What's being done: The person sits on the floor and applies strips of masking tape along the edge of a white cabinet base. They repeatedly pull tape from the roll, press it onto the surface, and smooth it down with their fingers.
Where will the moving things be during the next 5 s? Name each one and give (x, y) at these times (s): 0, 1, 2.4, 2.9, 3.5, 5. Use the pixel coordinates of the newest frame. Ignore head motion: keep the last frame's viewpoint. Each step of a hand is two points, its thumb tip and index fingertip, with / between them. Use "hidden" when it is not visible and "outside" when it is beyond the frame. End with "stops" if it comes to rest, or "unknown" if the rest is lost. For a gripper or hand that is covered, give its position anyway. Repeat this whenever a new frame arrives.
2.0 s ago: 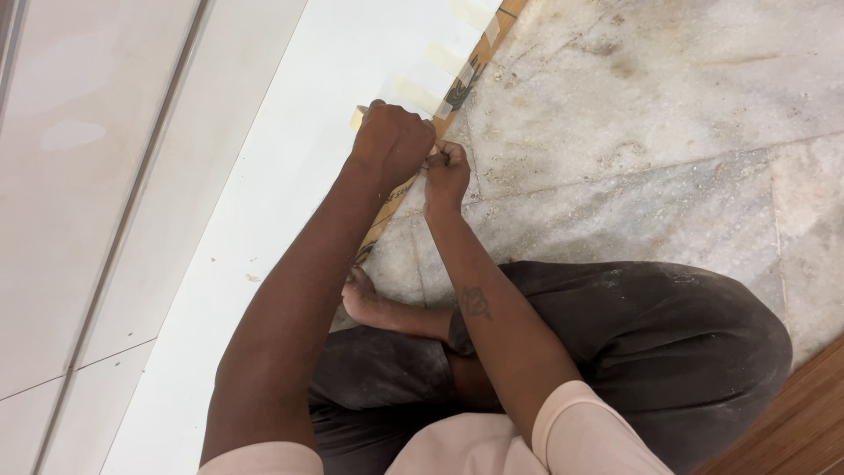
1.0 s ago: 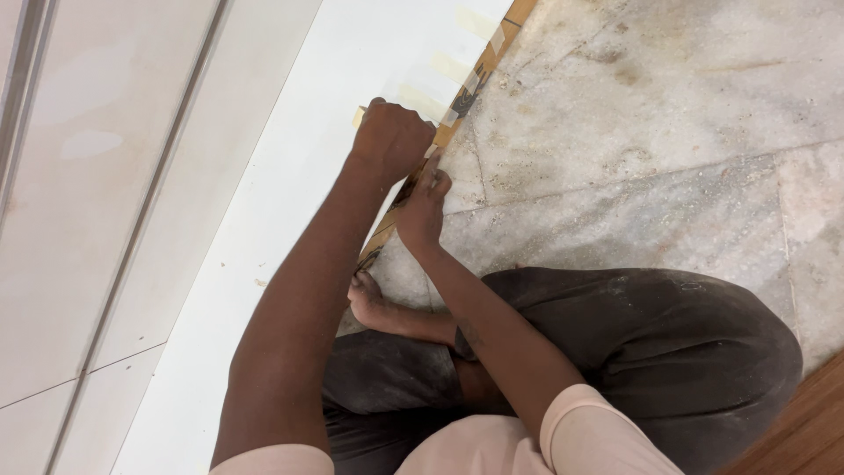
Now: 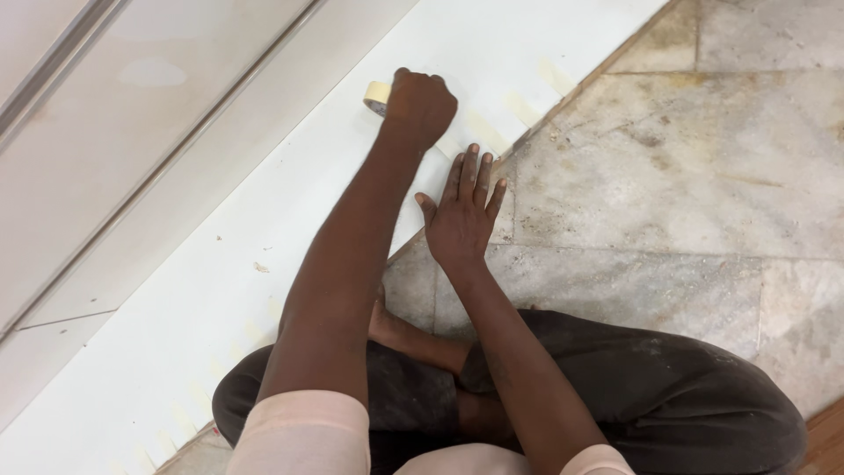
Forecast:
roll of cream masking tape: (382, 99) (388, 110) (411, 283) (432, 256) hidden (396, 152)
left hand: (432, 113)/(427, 113) (439, 134)/(434, 138) (436, 303)/(438, 238) (456, 285)/(471, 224) (431, 203)/(425, 200) (440, 182)/(425, 196)
right hand: (419, 191)/(465, 156) (418, 172)/(442, 141) (438, 280)/(439, 269) (460, 259)/(460, 247) (460, 222)/(463, 219) (452, 204)/(455, 204)

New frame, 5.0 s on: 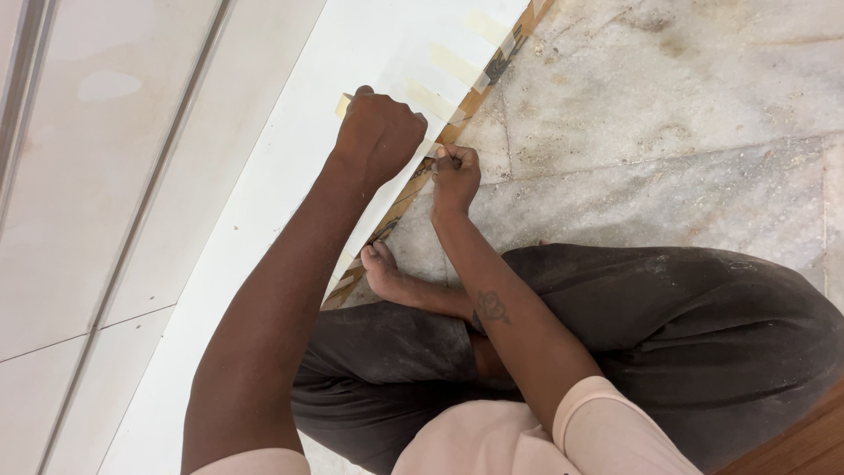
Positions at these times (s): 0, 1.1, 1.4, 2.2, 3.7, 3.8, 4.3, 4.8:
roll of cream masking tape: (352, 107) (342, 106) (344, 103) (323, 81) (274, 198) (293, 200) (392, 265) (399, 249)
left hand: (406, 128)/(394, 146) (391, 125)/(387, 136) (392, 122)/(389, 135) (384, 107)/(372, 105) (280, 195)/(271, 166) (300, 199)/(299, 168) (405, 275)/(405, 242) (416, 271)/(410, 217)
right hand: (440, 150)/(443, 149) (419, 190)/(453, 149) (403, 186)/(448, 152) (371, 186)/(413, 133) (374, 132)/(371, 96) (377, 153)/(379, 128) (418, 248)/(422, 229) (425, 242)/(425, 237)

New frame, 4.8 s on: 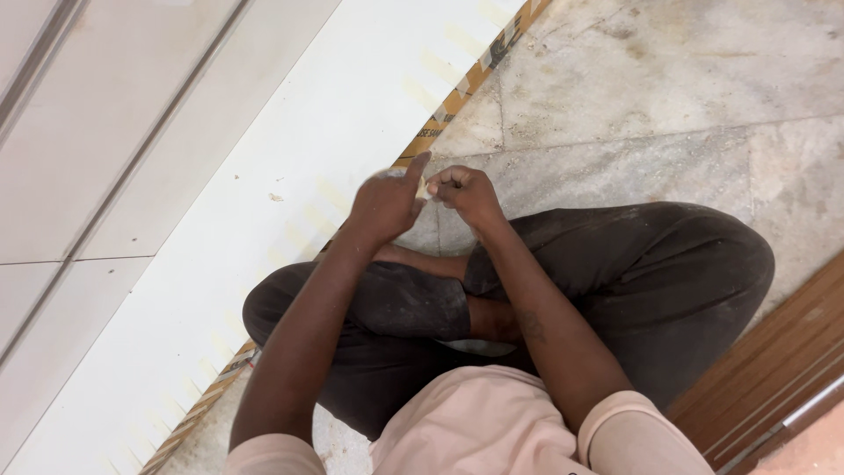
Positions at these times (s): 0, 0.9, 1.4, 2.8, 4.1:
roll of cream masking tape: (409, 183) (382, 106) (376, 100) hidden (334, 81)
left hand: (422, 206)/(422, 154) (417, 137)/(412, 139) (416, 130)/(412, 130) (381, 105)/(379, 110) (394, 98)/(379, 101)
right hand: (430, 187)/(429, 186) (427, 153)/(425, 144) (425, 143)/(426, 147) (410, 187)/(427, 154) (367, 141)/(389, 107)

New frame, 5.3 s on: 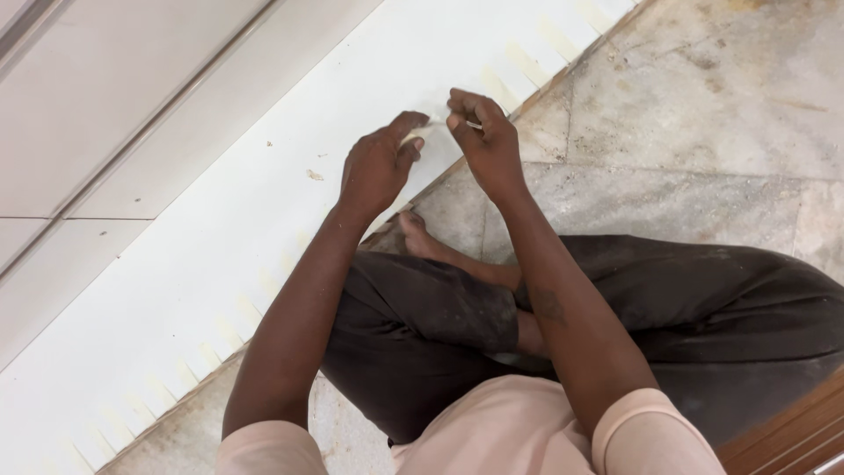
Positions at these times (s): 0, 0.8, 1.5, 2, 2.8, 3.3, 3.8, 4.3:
roll of cream masking tape: (409, 139) (446, 189) (435, 145) (427, 115) hidden hidden hidden (383, 79)
left hand: (424, 139)/(427, 114) (461, 200)/(462, 168) (469, 142)/(464, 150) (470, 150)/(464, 154) (456, 140)/(456, 144) (456, 141)/(450, 139) (430, 122)/(415, 114) (424, 95)/(422, 107)
right hand: (451, 122)/(456, 97) (485, 185)/(483, 190) (471, 163)/(465, 165) (467, 165)/(463, 165) (411, 215)/(472, 170) (423, 191)/(471, 168) (461, 199)/(481, 159) (408, 175)/(450, 132)

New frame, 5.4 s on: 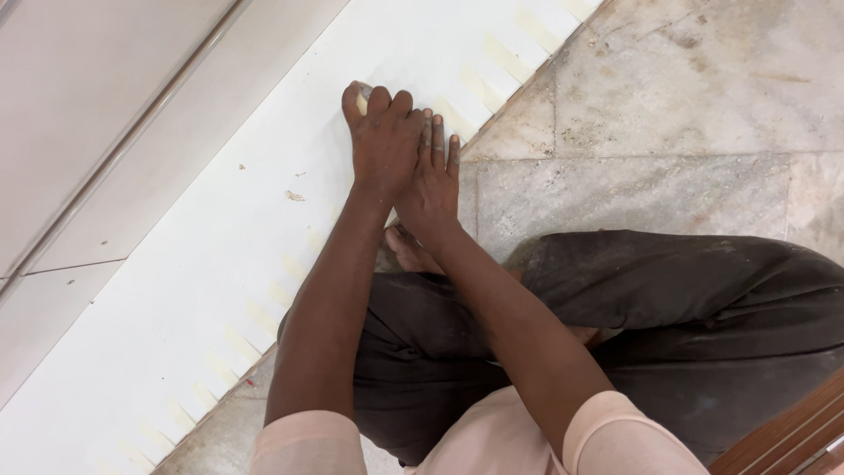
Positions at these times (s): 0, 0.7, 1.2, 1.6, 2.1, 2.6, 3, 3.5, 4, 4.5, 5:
roll of cream masking tape: (365, 103) (357, 122) (350, 138) (390, 145) (421, 204) (388, 204) (371, 160) (379, 157) (376, 157) (372, 151) (372, 151)
left hand: (413, 125)/(413, 130) (370, 123)/(360, 100) (312, 111)/(305, 101) (386, 167)/(367, 102) (438, 217)/(432, 154) (414, 222)/(409, 199) (410, 185)/(410, 193) (416, 184)/(414, 195) (412, 183)/(411, 193) (412, 177)/(411, 187) (412, 173)/(412, 183)
right hand: (384, 170)/(413, 120) (385, 160)/(403, 109) (414, 185)/(420, 144) (438, 127)/(438, 94) (440, 177)/(456, 177) (452, 207)/(452, 210) (431, 200)/(432, 194) (433, 194)/(434, 184) stops

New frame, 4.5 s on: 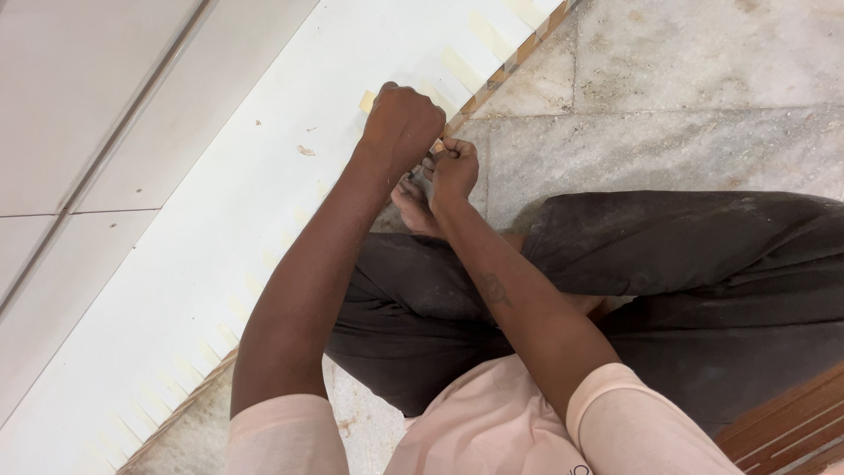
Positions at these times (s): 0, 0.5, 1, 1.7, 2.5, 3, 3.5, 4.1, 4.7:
roll of cream masking tape: (373, 103) (373, 102) (370, 106) (359, 117) (365, 118) (362, 110) (363, 105) (340, 86) (318, 69)
left hand: (414, 130)/(412, 140) (414, 126)/(413, 136) (408, 130)/(409, 137) (403, 140)/(405, 140) (409, 140)/(411, 143) (403, 128)/(405, 138) (404, 133)/(405, 138) (403, 141)/(397, 139) (376, 103)/(366, 92)
right hand: (438, 147)/(442, 143) (438, 149)/(444, 141) (436, 150)/(436, 153) (434, 156)/(433, 159) (435, 154)/(433, 158) (442, 174)/(459, 151) (373, 176)/(443, 153) (405, 183)/(428, 159) (392, 190)/(424, 139)

